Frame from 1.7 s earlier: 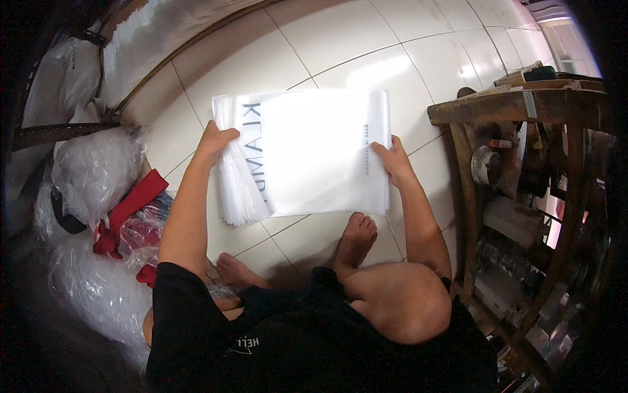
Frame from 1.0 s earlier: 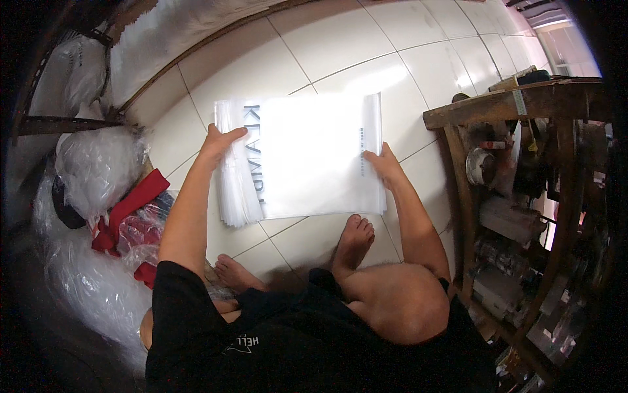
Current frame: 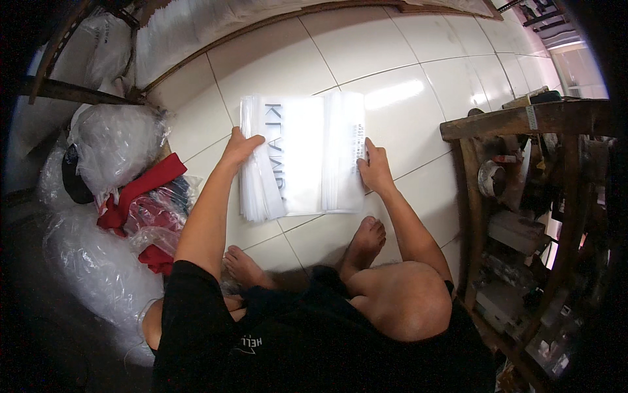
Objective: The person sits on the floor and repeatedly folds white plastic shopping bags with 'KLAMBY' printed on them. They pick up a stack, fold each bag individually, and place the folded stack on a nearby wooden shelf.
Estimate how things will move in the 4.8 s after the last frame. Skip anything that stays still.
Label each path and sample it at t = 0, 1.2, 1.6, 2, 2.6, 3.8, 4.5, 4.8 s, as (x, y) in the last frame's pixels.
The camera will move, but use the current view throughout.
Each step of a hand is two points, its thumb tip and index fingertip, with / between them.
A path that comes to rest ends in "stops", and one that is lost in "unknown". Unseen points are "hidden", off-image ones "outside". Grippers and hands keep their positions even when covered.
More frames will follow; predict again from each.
thick stack of white KLAMBY plastic bags: (302, 156) (278, 162) (279, 162) (280, 164) (283, 125) (298, 117) (285, 118) (266, 118)
left hand: (262, 137)/(248, 132) (279, 143)/(247, 140) (284, 150)/(237, 132) (278, 152)/(236, 132) (279, 138)/(234, 118) (320, 162)/(261, 103) (310, 155)/(264, 107) (309, 152)/(275, 103)
right hand: (359, 160)/(370, 138) (298, 164)/(303, 148) (302, 157)/(301, 150) (302, 149)/(296, 150) (314, 143)/(315, 129) (301, 143)/(310, 69) (248, 148)/(244, 63) (213, 145)/(218, 60)

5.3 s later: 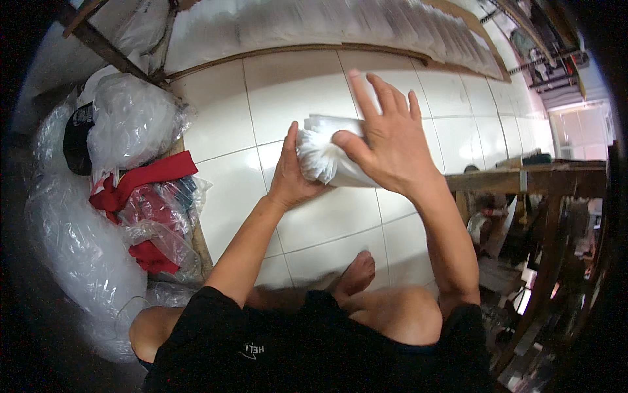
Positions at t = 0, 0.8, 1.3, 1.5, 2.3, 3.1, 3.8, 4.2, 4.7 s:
thick stack of white KLAMBY plastic bags: (332, 152) (351, 145) (343, 145) (356, 144) (362, 143) (372, 163) (338, 174) (329, 181) (334, 181)
left hand: (330, 180)/(297, 122) (339, 178)/(300, 116) (338, 178)/(303, 115) (337, 176)/(302, 114) (334, 172)/(309, 117) (352, 199)/(343, 172) (305, 147)/(294, 149) (295, 157)/(283, 152) (294, 158)/(280, 151)
right hand: (334, 138)/(366, 65) (293, 95)/(321, 20) (332, 131)/(346, 67) (375, 118)/(409, 13) (312, 110)/(334, 29) (341, 200)/(361, 176) (385, 185)/(382, 179) (370, 186)/(380, 176) (361, 199)/(360, 196)

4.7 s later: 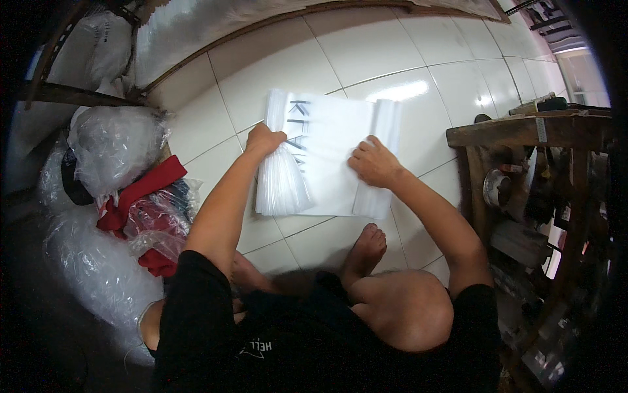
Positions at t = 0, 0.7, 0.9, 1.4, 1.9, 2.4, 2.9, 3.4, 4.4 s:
thick stack of white KLAMBY plastic bags: (329, 154) (341, 159) (341, 158) (341, 158) (340, 157) (340, 157) (343, 156) (341, 155) (336, 155)
left hand: (283, 137)/(269, 133) (280, 135)/(267, 134) (283, 134)/(267, 134) (286, 129)/(252, 127) (288, 130)/(251, 126) (287, 130)/(251, 127) (291, 131)/(251, 124) (297, 133)/(253, 121) (300, 143)/(255, 113)
right hand: (361, 170)/(360, 166) (413, 158)/(427, 155) (408, 158)/(418, 159) (405, 155)/(418, 155) (404, 155)/(413, 155) (403, 156)/(405, 156) (409, 157)/(412, 156) (416, 158)/(424, 157) (406, 158)/(410, 159)

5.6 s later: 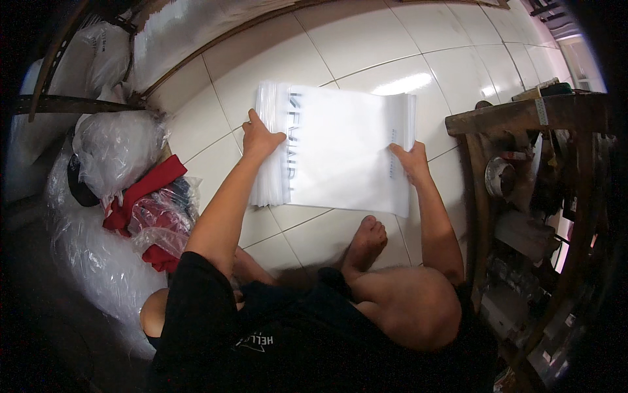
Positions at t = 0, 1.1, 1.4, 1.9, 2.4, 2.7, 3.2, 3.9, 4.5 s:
thick stack of white KLAMBY plastic bags: (336, 148) (338, 144) (339, 93) (330, 116) (329, 121) (332, 131) (315, 66) hidden hidden
left hand: (286, 136)/(251, 111) (278, 130)/(250, 111) (261, 126)/(213, 119) (256, 118)/(235, 113) (266, 132)/(235, 123) (254, 122)/(241, 116) (233, 106)/(224, 102) unknown
right hand: (394, 147)/(398, 144) (399, 149)/(400, 150) (416, 161)/(419, 152) (403, 161)/(408, 152) (398, 166)/(406, 157) (406, 157)/(414, 150) (453, 89)/(449, 76) unknown

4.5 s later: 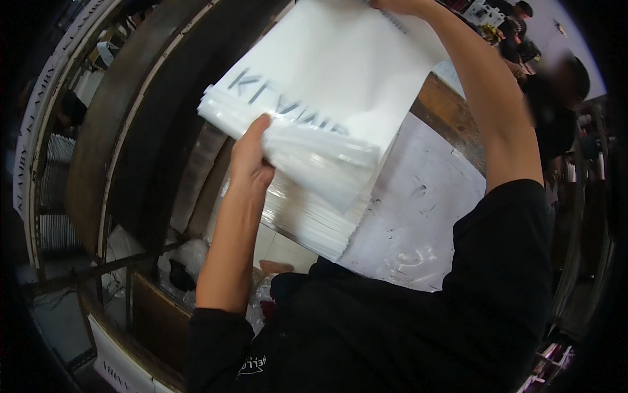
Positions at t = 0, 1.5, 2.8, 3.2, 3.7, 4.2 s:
thick stack of white KLAMBY plastic bags: (319, 93) (337, 108) (337, 108) (341, 103) stops
left hand: (266, 115)/(271, 118) (303, 129)/(300, 143) (347, 136)/(327, 134) (344, 137)/(329, 134) (342, 142)/(327, 139) (314, 89)/(300, 69)
right hand: (376, 5)/outside (360, 52)/(361, 46) (364, 60)/(366, 53) (366, 58)/(368, 48) (365, 105)/(354, 84) (370, 106)/(368, 76)

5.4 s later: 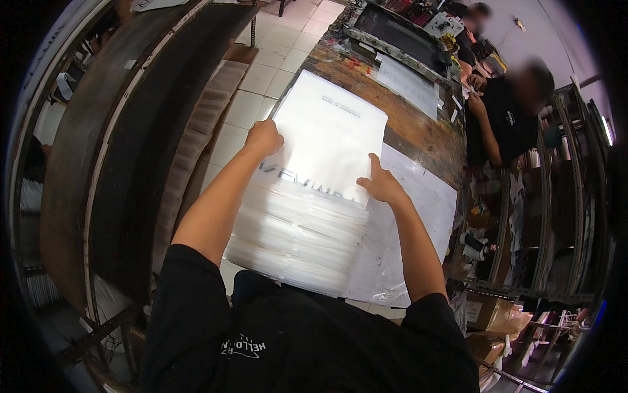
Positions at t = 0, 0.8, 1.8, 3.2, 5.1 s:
thick stack of white KLAMBY plastic bags: (324, 150) (320, 150) (316, 155) (335, 123) (335, 123)
thin bunch of white KLAMBY plastic bags: hidden hidden hidden outside (168, 0)
left hand: (278, 138)/(270, 137) (271, 149)/(258, 137) (264, 166)/(261, 165) (109, 161)/(110, 159) (132, 51)/(134, 25)
right hand: (359, 183)/(375, 156) (357, 192)/(376, 161) (359, 199)/(375, 166) (189, 25)/(183, 16) (144, 35)/(148, 34)

